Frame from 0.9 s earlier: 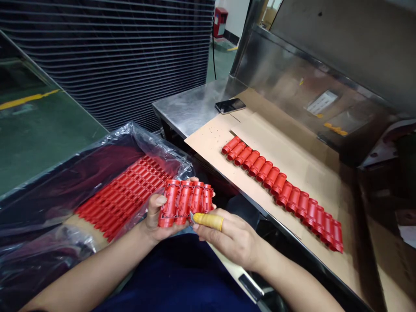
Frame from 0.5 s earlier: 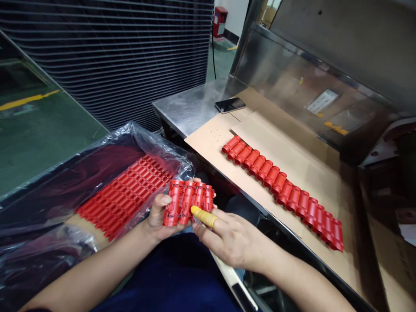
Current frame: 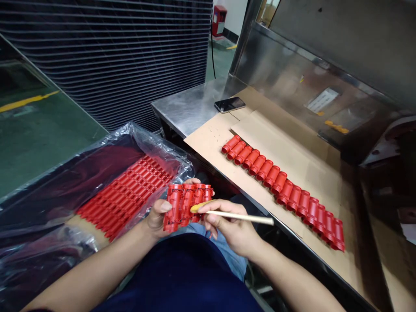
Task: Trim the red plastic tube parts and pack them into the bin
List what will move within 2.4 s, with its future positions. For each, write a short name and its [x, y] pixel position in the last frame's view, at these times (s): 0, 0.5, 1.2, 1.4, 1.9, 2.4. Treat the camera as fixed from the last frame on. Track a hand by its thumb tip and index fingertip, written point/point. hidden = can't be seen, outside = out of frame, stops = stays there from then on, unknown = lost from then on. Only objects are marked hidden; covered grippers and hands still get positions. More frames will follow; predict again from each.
bunch of red plastic tube parts: [187, 205] [187, 198] [183, 198] [183, 197] [186, 193] [182, 191]
cream-handled trimming knife: [237, 216] [234, 253] [227, 258] [228, 255] [214, 276] [236, 246]
left hand: [170, 206]/[198, 182] [168, 209]/[195, 178] [167, 215]/[192, 171] [168, 214]/[192, 172] [170, 203]/[195, 178] [165, 204]/[191, 174]
right hand: [207, 218]/[199, 216] [198, 241]/[191, 228] [192, 243]/[187, 231] [194, 239]/[189, 230] [190, 235]/[181, 231] [202, 246]/[196, 233]

